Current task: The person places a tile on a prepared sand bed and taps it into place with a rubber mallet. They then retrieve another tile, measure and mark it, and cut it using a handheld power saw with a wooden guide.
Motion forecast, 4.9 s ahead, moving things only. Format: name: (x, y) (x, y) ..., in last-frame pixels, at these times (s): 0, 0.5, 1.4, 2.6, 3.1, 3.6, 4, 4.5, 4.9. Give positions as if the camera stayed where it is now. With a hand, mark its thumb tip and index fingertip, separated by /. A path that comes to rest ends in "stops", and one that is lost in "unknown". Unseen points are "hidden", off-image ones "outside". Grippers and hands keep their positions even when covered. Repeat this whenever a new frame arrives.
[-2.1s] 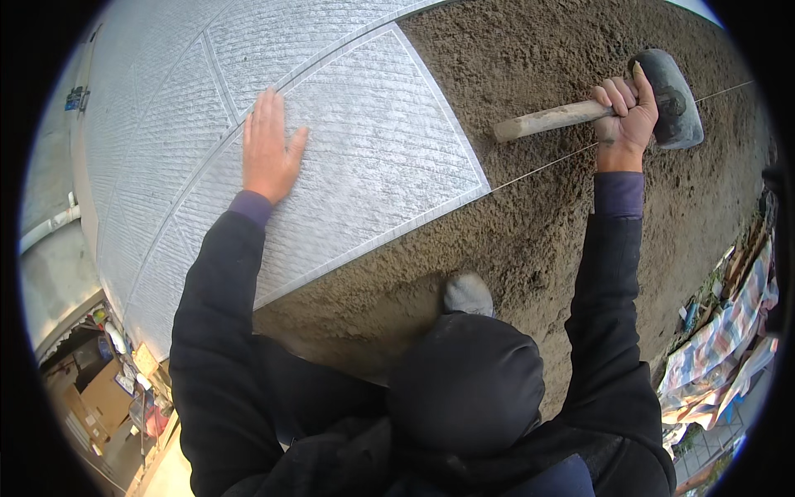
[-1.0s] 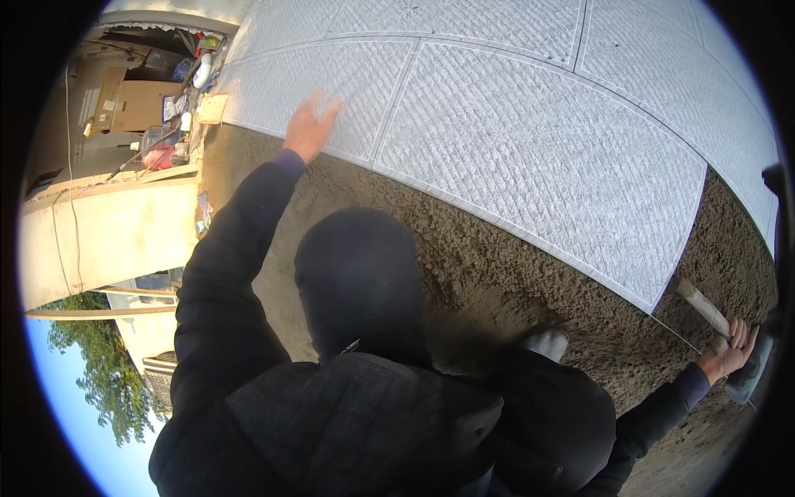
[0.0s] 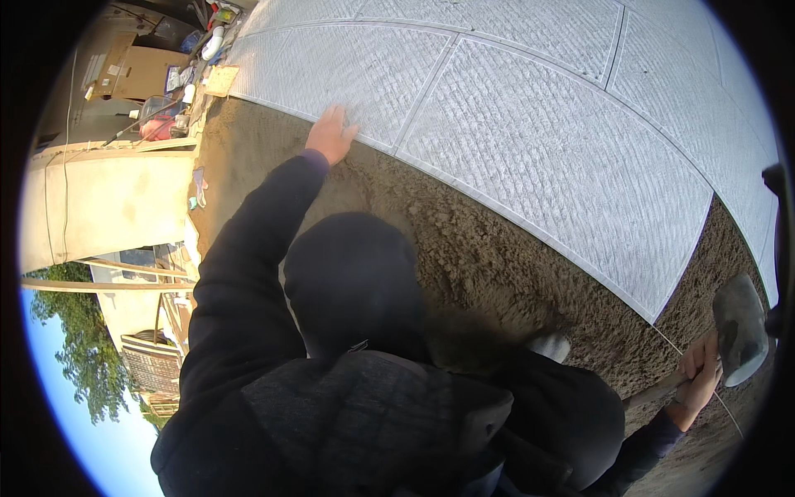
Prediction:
rubber mallet with wooden handle: (730, 342) (482, 131) (349, 93) (618, 235) (616, 199) (590, 118) (605, 198) (589, 365) (603, 348)
left hand: (355, 127)/(342, 106) (325, 131)/(328, 109) (325, 140)/(326, 110) (495, 106)/(499, 66) (527, 86)/(517, 46) (528, 85)/(518, 47) (517, 83)/(513, 46) (623, 153)/(635, 115) (633, 146)/(639, 108)
right hand: (712, 339)/(704, 344) (477, 157)/(508, 169) (348, 104)/(379, 112) (613, 259)/(613, 276) (612, 222)/(610, 242) (588, 138)/(596, 170) (606, 233)/(601, 254) (575, 389)/(571, 393) (591, 370)/(586, 377)

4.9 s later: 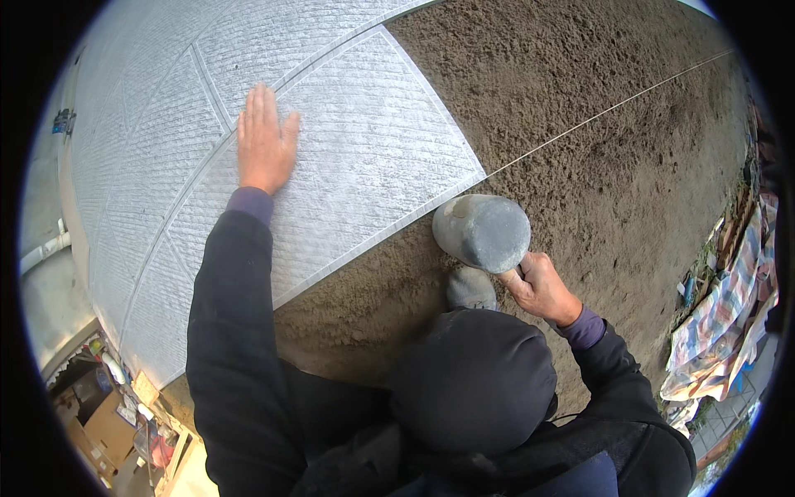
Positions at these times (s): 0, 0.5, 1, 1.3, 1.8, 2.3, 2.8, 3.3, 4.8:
rubber mallet with wooden handle: (487, 241) (507, 190) (551, 64) (548, 88) (593, 207) (612, 85) (594, 45) (546, 31) (580, 27)
left hand: (297, 115)/(269, 88) (394, 65)/(363, 27) (459, 206)/(441, 129) (400, 251)/(402, 220) (379, 293)/(386, 248) (494, 151)/(473, 75) (408, 109)/(355, 78) (393, 70)/(343, 40) (345, 212)/(331, 204)
right hand: (498, 270)/(508, 271) (508, 227)/(500, 209) (486, 103)/(490, 122) (543, 205)/(516, 166) (656, 275)/(605, 87) (643, 77)/(605, 48) (616, 32)/(585, 18) (562, 14)/(547, 7) (596, 8)/(576, 6)

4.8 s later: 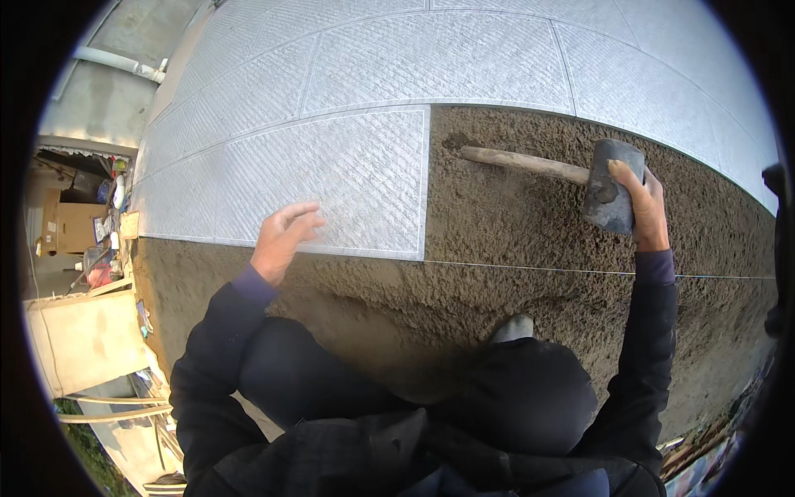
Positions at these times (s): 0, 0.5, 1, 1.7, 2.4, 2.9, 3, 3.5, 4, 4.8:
rubber mallet with wooden handle: (596, 180) (592, 192) (626, 206) (572, 286) (610, 211) (622, 228) (621, 227) (620, 230) (622, 228) (632, 238)
left hand: (312, 216)/(316, 207) (289, 209)/(297, 206) (301, 201)/(305, 188) (353, 299)/(356, 242) (513, 269)/(503, 224) (507, 154)/(506, 130) (490, 169)/(491, 146) (485, 152)/(485, 117) (404, 314)/(433, 306) (488, 189)/(479, 160)
right hand: (616, 166)/(611, 159) (607, 174)/(603, 166) (654, 194)/(642, 184) (606, 284)/(587, 237) (574, 223)/(565, 218) (589, 244)/(588, 238) (588, 243)/(587, 237) (589, 245)/(587, 239) (589, 242)/(587, 234) (601, 252)/(597, 243)

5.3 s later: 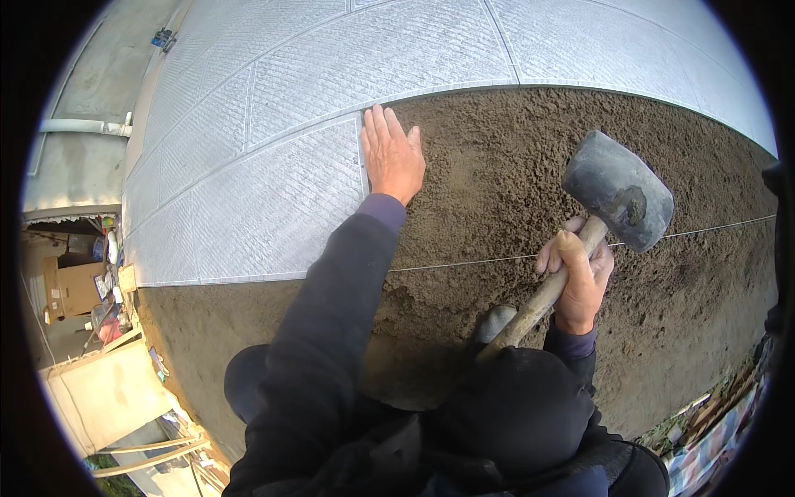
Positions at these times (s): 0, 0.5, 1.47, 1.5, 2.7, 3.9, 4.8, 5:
rubber mallet with wooden handle: (605, 211) (608, 209) (580, 207) (579, 207) (595, 210) (694, 276) (600, 196) (654, 218)
left hand: (417, 131)/(386, 110) (549, 189)/(531, 144) (357, 326)/(375, 311) (358, 323)/(376, 311) (434, 168)/(399, 136) (645, 221)/(638, 178) (500, 322)/(502, 299) (394, 354)/(408, 348)
right hand: (567, 233)/(565, 223) (570, 231)/(568, 223) (547, 232)/(546, 223) (542, 233)/(543, 224) (554, 234)/(555, 228) (662, 269)/(665, 266) (549, 239)/(558, 215) (559, 240)/(557, 244)

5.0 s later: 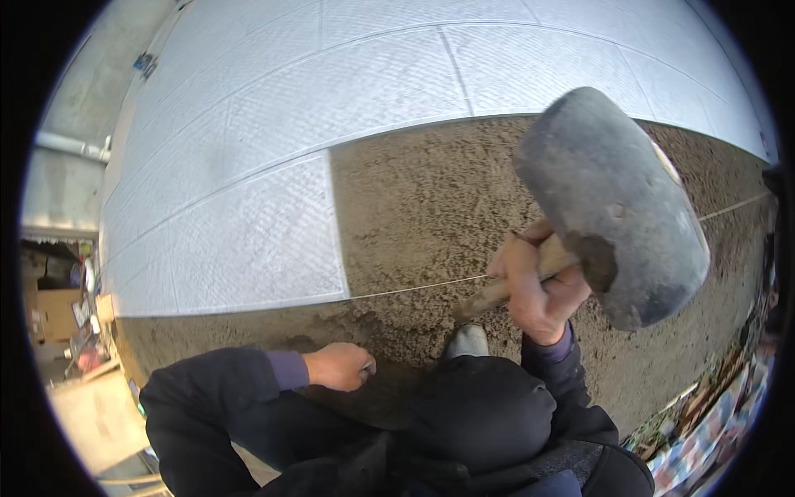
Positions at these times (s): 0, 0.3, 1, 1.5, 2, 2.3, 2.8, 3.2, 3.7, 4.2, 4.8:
rubber mallet with wooden handle: (596, 226) (474, 235) (379, 381) (366, 363) (362, 359) (362, 362) (347, 336) (343, 340) (297, 311) (171, 275) (154, 292)
left hand: (368, 375)/(381, 370) (347, 356)/(369, 329) (272, 321)/(284, 336) (269, 296)/(287, 308) (268, 289)/(287, 303) (260, 292)/(280, 305) (258, 294)/(275, 309) (258, 294)/(276, 309) (229, 316)/(242, 323) (185, 308)/(199, 314) (186, 305)/(199, 315)
right hand: (508, 256)/(506, 260) (459, 276)/(456, 263) (410, 378)/(417, 365) (399, 364)/(394, 354) (393, 359)/(389, 350) (389, 360)/(396, 350) (377, 341)/(385, 330) (375, 339)/(380, 328) (314, 324)/(320, 302) (176, 291)/(202, 288) (156, 299)/(175, 292)

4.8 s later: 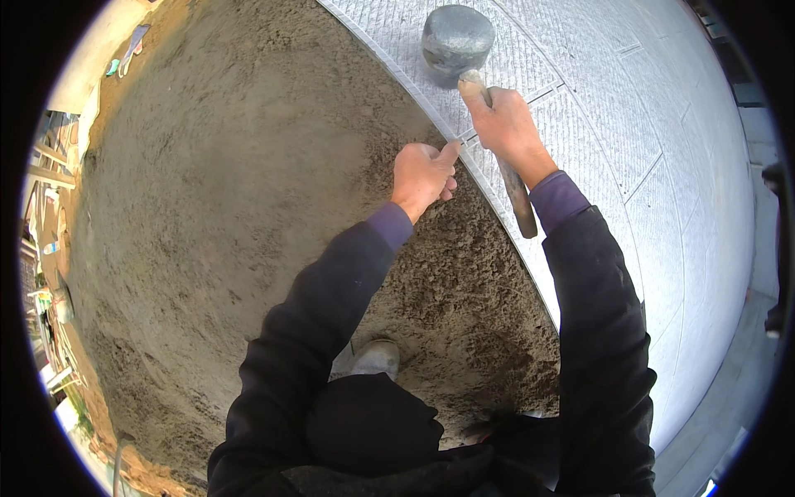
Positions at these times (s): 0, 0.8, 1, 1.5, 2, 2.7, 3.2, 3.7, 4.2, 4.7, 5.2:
rubber mallet with wooden handle: (465, 67) (454, 61) (502, 134) (617, 400) (660, 423) (629, 391) (631, 382) (654, 415) (641, 413) (626, 391) (480, 382)
left hand: (458, 144)/(450, 175) (452, 144)/(444, 173) (451, 155)/(443, 186) (464, 297)/(476, 278) (571, 287)/(598, 235) (569, 290)/(600, 232) (568, 289)/(599, 231) (565, 275)/(595, 227) (612, 387)/(585, 390) (565, 466)/(548, 457) outside/(583, 487)
right hand: (460, 82)/(481, 122) (456, 80)/(470, 117) (505, 178)/(509, 213) (586, 425)/(580, 429) (665, 407)/(652, 420) (641, 375)/(629, 382) (644, 369)/(631, 376) (661, 402)/(652, 411) (650, 407)/(636, 418) (616, 399)/(614, 396) (474, 404)/(469, 393)

